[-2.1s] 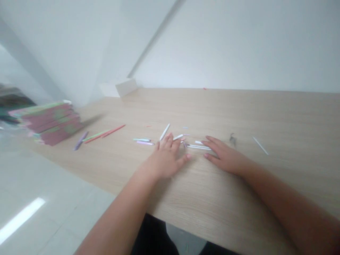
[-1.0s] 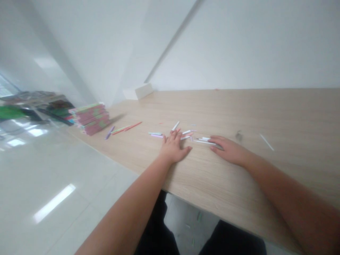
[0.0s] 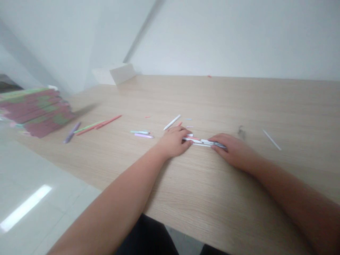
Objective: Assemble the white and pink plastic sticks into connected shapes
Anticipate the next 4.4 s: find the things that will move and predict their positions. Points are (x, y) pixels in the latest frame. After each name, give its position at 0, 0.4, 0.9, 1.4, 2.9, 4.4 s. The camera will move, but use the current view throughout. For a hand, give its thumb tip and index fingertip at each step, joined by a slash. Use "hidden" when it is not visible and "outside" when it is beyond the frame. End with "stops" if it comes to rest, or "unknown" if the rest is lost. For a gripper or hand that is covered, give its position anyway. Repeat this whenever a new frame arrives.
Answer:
thin white pen refill: (203, 145) (203, 145) (204, 145) (204, 146) (205, 145) (212, 147)
right hand: (213, 146)/(207, 143) (214, 146)/(208, 142) (215, 146)/(209, 143) (216, 146)/(210, 143) (216, 145)/(211, 142) (219, 143)/(213, 141)

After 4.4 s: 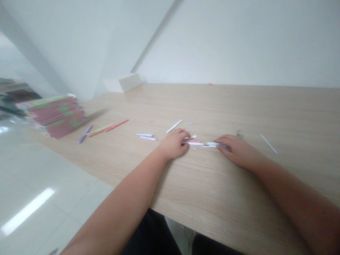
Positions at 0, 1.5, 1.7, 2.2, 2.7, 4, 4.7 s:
white pen: (205, 144) (202, 145) (201, 144) (205, 141) (210, 139) (201, 145) (175, 127)
left hand: (188, 144)/(192, 139) (197, 147)/(202, 142) (193, 147)/(198, 141) (185, 143)/(186, 143) (185, 143)/(186, 143) (193, 140)/(192, 141) (177, 130)/(171, 137)
right hand: (218, 146)/(212, 144) (212, 147)/(205, 146) (214, 145)/(209, 145) (219, 140)/(217, 139) (221, 132)/(221, 132) (207, 150)/(208, 149) (207, 152)/(204, 144)

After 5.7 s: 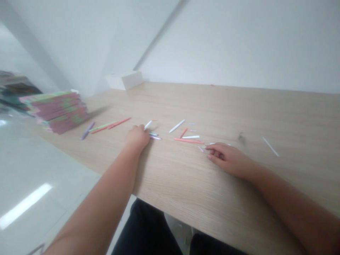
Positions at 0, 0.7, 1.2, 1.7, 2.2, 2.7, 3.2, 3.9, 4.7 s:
pink pen barrel: (189, 141) (189, 141) (191, 139) (195, 140) (197, 141) (199, 142) (203, 140) (202, 134) (196, 141)
white pen: (148, 125) (171, 130) (176, 130) (189, 149) (198, 163) (199, 157) (198, 156) (189, 144) (191, 146)
light purple pen: (154, 137) (175, 145) (179, 145) (176, 143) (173, 141) (173, 141) (173, 141) (167, 136) hidden
pale teal pen: (153, 134) (174, 140) (180, 139) (178, 136) (178, 136) (178, 136) (178, 136) (178, 136) hidden
left hand: (145, 130)/(144, 132) (168, 134)/(166, 136) (174, 134)/(170, 136) (193, 154)/(185, 153) (196, 165)/(189, 164) (198, 160)/(197, 155) (199, 160)/(197, 154) (192, 147)/(182, 146) (189, 142)/(187, 133)
right hand: (209, 156)/(205, 150) (207, 154)/(202, 147) (203, 153)/(198, 146) (207, 150)/(204, 148) (211, 148)/(209, 149) (212, 146)/(208, 147) (215, 141)/(212, 144) (214, 139)/(214, 147) (208, 148)/(206, 150)

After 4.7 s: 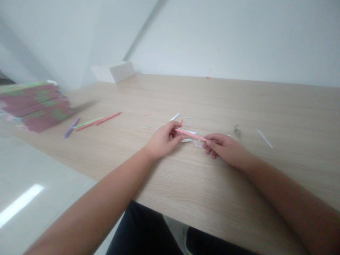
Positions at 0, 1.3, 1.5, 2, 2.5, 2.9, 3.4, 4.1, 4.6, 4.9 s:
pink pen barrel: (191, 135) (181, 146) (179, 146) (179, 144) (186, 141) (188, 136) stops
left hand: (184, 137)/(182, 128) (179, 141)/(181, 143) (178, 141)/(181, 143) (179, 141)/(181, 143) (180, 140)/(179, 141) (175, 138)/(175, 138) (174, 138)/(173, 138) (176, 136)/(176, 136) (180, 139)/(180, 137) (180, 137)/(181, 136)
right hand: (204, 142)/(202, 145) (192, 168)/(181, 152) (192, 169)/(181, 153) (195, 155)/(190, 149) (218, 146)/(214, 145) (215, 146)/(213, 150) (219, 143)/(210, 141) (220, 142)/(215, 142) stops

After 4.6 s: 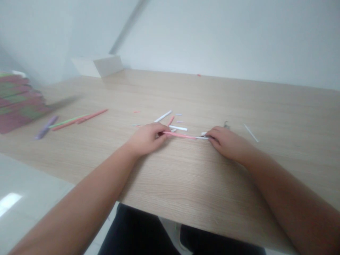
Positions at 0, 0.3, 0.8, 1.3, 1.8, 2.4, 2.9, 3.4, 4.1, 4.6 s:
pink pen barrel: (178, 135) (178, 133) (164, 130) (162, 131) (160, 129) (162, 131) (165, 132) stops
thin white pen refill: (202, 138) (201, 138) (199, 138) (199, 138) (199, 140) (195, 143) (192, 146) (190, 143) stops
left hand: (171, 135)/(172, 134) (171, 134)/(172, 132) (160, 116)/(161, 121) (162, 120)/(161, 120) (161, 118)/(159, 119) (162, 121)/(160, 111) (162, 120)/(158, 113) (159, 118)/(155, 115) stops
right hand: (210, 138)/(204, 139) (210, 138)/(204, 138) (209, 139)/(204, 139) (208, 139)/(203, 139) (207, 139)/(206, 142) (204, 143)/(204, 146) (205, 148)/(200, 151) (195, 150)/(198, 153) stops

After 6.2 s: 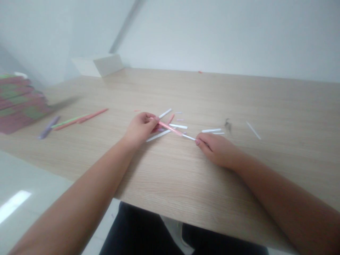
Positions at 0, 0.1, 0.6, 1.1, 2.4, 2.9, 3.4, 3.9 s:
pink pen barrel: (169, 127) (169, 127) (173, 129) (178, 131) (179, 132) (179, 133) (179, 133) (182, 131)
thin white pen refill: (190, 137) (190, 137) (192, 138) hidden (197, 135) (196, 137) (198, 136) (199, 132)
left hand: (160, 118)/(157, 120) (160, 118)/(157, 119) (163, 120)/(160, 120) (168, 128)/(165, 127) (167, 133)/(168, 132) (167, 133)/(169, 132) (167, 134)/(170, 133) (168, 130)/(172, 130)
right hand: (197, 141)/(199, 147) (197, 141)/(199, 147) (197, 141)/(199, 146) (195, 140)/(196, 145) (201, 134)/(194, 132) (199, 137)/(193, 135) (200, 136)/(195, 135) (198, 132)/(199, 132)

